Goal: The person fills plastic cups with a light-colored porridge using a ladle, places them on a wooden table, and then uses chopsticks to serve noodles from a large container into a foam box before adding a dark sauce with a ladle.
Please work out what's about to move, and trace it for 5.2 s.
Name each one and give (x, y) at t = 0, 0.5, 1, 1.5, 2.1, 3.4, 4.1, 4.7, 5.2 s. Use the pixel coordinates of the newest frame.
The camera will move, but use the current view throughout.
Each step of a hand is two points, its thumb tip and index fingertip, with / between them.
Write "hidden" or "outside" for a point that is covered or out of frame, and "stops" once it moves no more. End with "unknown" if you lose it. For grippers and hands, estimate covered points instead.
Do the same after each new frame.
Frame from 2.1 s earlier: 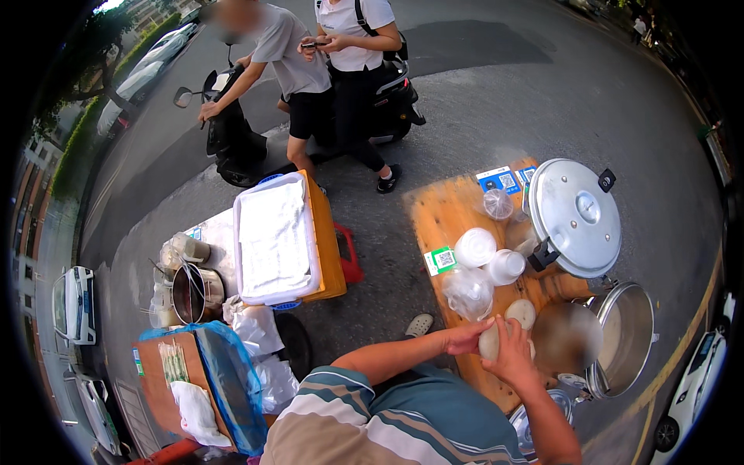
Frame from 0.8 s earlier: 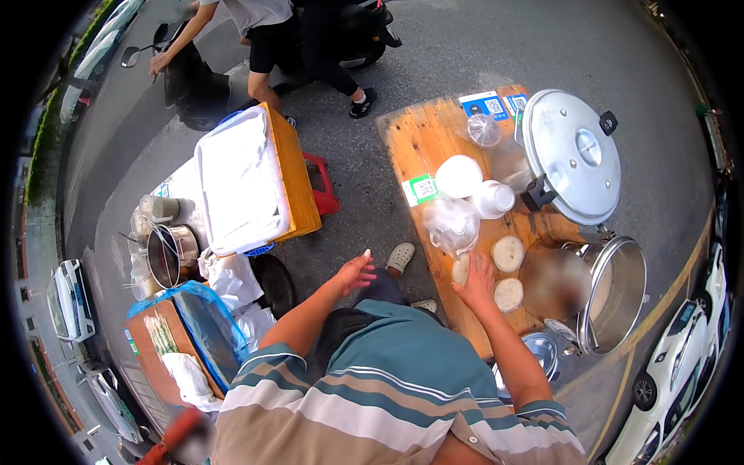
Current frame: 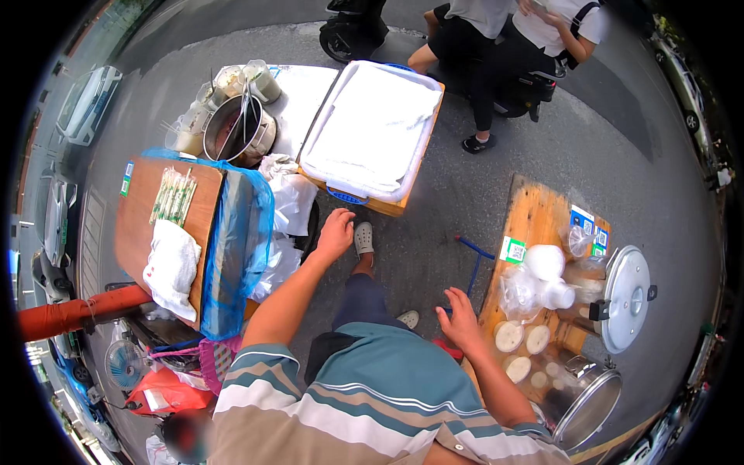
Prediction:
brown wooden board: (166, 227) (166, 227) (166, 227) (160, 227) (137, 223) (140, 229) stops
blue plastic sheet: (238, 246) (238, 246) (238, 246) (238, 246) (238, 246) (191, 234) (171, 236) (181, 243) (181, 243)
pair of long wooden chopsticks: hidden hidden hidden hidden hidden (207, 304) (207, 304) (206, 279) (206, 259)
left hand: (351, 223)/(353, 216) (365, 163)/(367, 145) (309, 180)/(310, 171) (220, 288)/(228, 279) (182, 267)/(191, 260) (151, 281)/(152, 286) (148, 282)/(136, 281) (166, 402)/(167, 401) (192, 400)/(189, 397)
right hand: (441, 310)/(449, 291) (381, 176)/(381, 154) (352, 174)/(348, 160) (227, 220)/(230, 229) (192, 206)/(198, 213) (183, 159)/(187, 156) (201, 275)/(195, 276) (215, 282)/(214, 284) (211, 254)/(217, 253)

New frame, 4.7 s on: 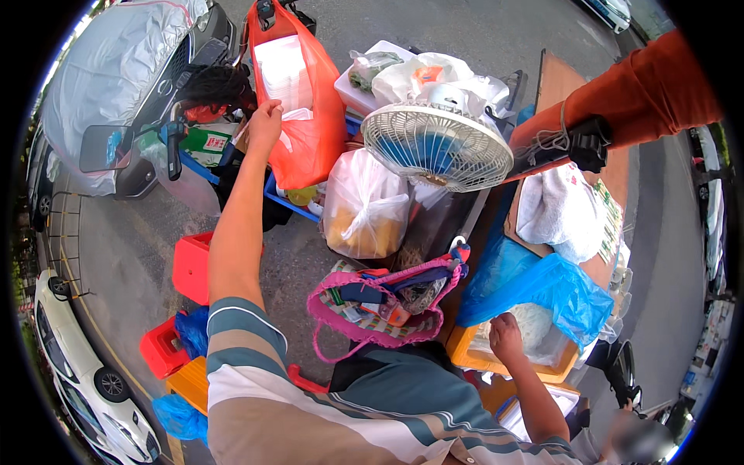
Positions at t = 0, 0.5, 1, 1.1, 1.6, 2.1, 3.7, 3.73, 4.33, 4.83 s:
pair of long wooden chopsticks: (505, 333) (521, 330) (535, 328) (512, 325) (535, 323) (512, 312) (576, 370) (579, 369) (519, 317) (574, 355)
white foam takeout box: hidden hidden hidden hidden (204, 184) (397, 373) (515, 306) (513, 306) (475, 299) (505, 317)
left hand: (280, 107)/(280, 103) (272, 120)/(277, 112) (252, 112)/(252, 107) (242, 102)/(241, 96) (163, 226)/(152, 193) (384, 355)/(381, 331) (501, 298)/(511, 300) (499, 299)/(509, 300) (460, 301)/(467, 291) (494, 311)/(496, 303)
right hand: (494, 328)/(492, 324) (519, 323)/(515, 322) (533, 322)/(532, 321) (512, 319)/(512, 318) (532, 315)/(528, 313) (506, 303)/(501, 302) (568, 360)/(565, 359) (574, 359)/(570, 357) (519, 308)/(516, 308) (581, 352)/(577, 349)

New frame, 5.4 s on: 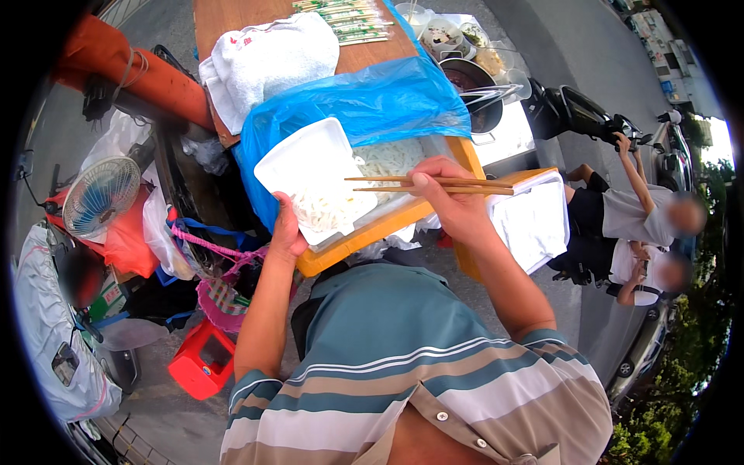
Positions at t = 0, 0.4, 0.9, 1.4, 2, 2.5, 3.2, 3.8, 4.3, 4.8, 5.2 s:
blue plastic sheet: (355, 110) (355, 110) (355, 110) (355, 110) (355, 110) (355, 110) (397, 179) (384, 172) stops
pair of long wooden chopsticks: (430, 185) (424, 186) (367, 243) (394, 217) (354, 208) (323, 225) hidden hidden hidden hidden hidden
white foam takeout box: (314, 183) (321, 183) (314, 178) (325, 191) (273, 198) (262, 196) (357, 107) (370, 51) (383, 55) (398, 63) (460, 118)
left hand: (276, 191)/(317, 177) (276, 195)/(321, 176) (263, 196)/(318, 171) (247, 192)/(306, 167) (242, 207)/(254, 183) (229, 204)/(248, 182) (327, 114)/(340, 95) (356, 47)/(361, 44) (367, 47)/(367, 42) (386, 53)/(385, 50) (452, 102)/(448, 95)
right hand: (414, 182)/(408, 182) (418, 172)/(407, 173) (364, 249)/(355, 241) (382, 207)/(380, 198) (345, 211)/(346, 206) (369, 167)/(359, 149) (489, 239)/(485, 225) (493, 127)/(497, 109) (460, 163)/(456, 160) (470, 149)/(468, 141) (474, 156)/(464, 147)

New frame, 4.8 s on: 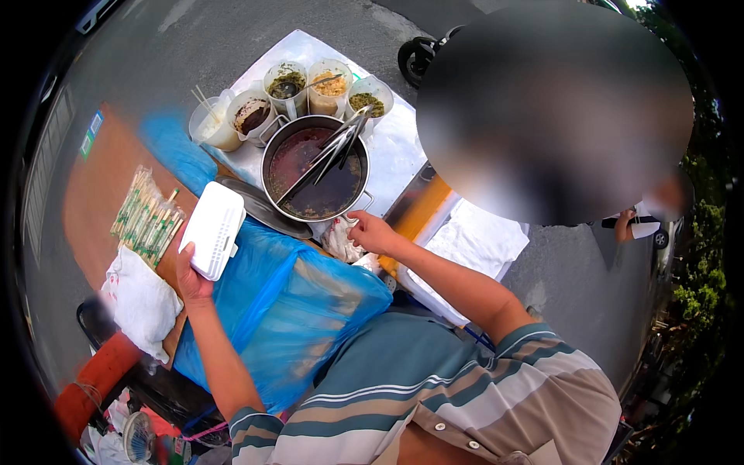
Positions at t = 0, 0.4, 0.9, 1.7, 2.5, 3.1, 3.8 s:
white foam takeout box: (213, 230) (299, 248) (309, 259) (347, 301) (254, 255) (249, 239) (267, 199)
metal sauce ladle: (337, 151) (337, 151) (337, 151) (337, 151) (341, 193) (337, 201) (380, 153)
left hand: (191, 246)/(196, 222) (270, 258)/(274, 229) (285, 270)/(286, 241) (323, 303)/(322, 276) (221, 269)/(228, 241) (201, 258)/(225, 226) (214, 214)/(251, 184)
right hand: (350, 231)/(349, 215) (343, 266)/(333, 252) (358, 276)/(350, 264) (375, 150)/(382, 130) (363, 205)/(360, 198) (368, 194)/(361, 196) (441, 139)/(422, 144)

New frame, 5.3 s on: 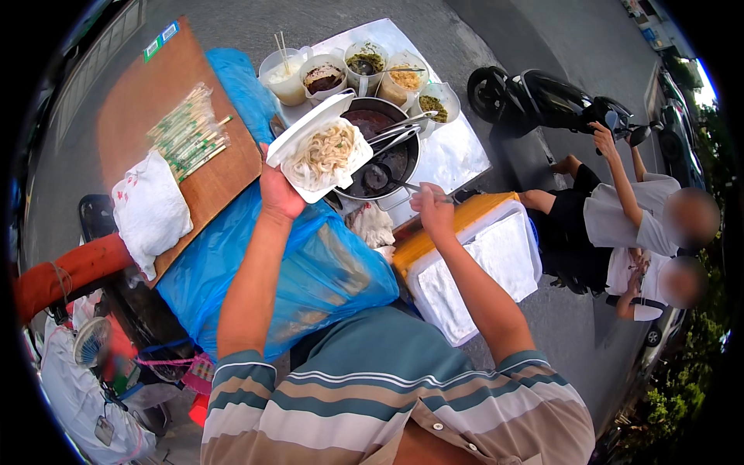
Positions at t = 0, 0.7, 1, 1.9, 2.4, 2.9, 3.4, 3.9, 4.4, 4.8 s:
white foam takeout box: (320, 149) (356, 141) (366, 139) (357, 141) (372, 176) (444, 244) (482, 283) (474, 286) stops
metal sauce ladle: (401, 184) (453, 157) (448, 169) (450, 160) (400, 180) (396, 192) stops
left hand: (266, 141)/(306, 128) (303, 132)/(342, 122) (319, 126)/(361, 117) (308, 135)/(341, 124) (319, 157)/(354, 152) (414, 226)/(429, 209) (459, 264)/(468, 254) (465, 280)/(468, 261) (466, 291)/(468, 258) (460, 283)/(461, 255)
right hand: (422, 187)/(417, 187) (501, 179)/(489, 169) (489, 194)/(479, 182) (466, 197)/(462, 187) (399, 186)/(397, 183) (435, 255)/(430, 251) (480, 298)/(475, 286) (472, 293)/(468, 287) (473, 291)/(468, 285) (459, 315)/(470, 303)

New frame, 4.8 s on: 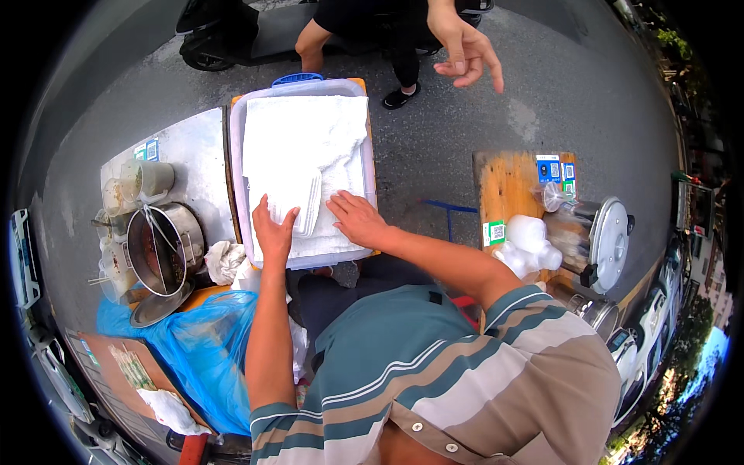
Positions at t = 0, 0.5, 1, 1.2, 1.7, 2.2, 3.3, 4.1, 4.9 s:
thin translucent plastic bag: hidden hidden (271, 257) (298, 271) (330, 302) (379, 276) (318, 259) (308, 254) (296, 250)
left hand: (294, 212)/(263, 199) (315, 317)/(311, 309) (300, 358)/(297, 351) (299, 345)/(297, 337) (313, 300)/(306, 276) (316, 256)/(338, 254) (318, 264)/(322, 247) (305, 244)/(307, 228) (259, 247)/(258, 243)
right hand: (338, 225)/(332, 203) (316, 292)/(309, 284) (270, 270)/(274, 264) (306, 268)/(312, 267) (342, 309)/(346, 302) (402, 266)/(403, 265) (322, 267)/(329, 269) (310, 246)/(317, 247) (314, 221)/(310, 225)

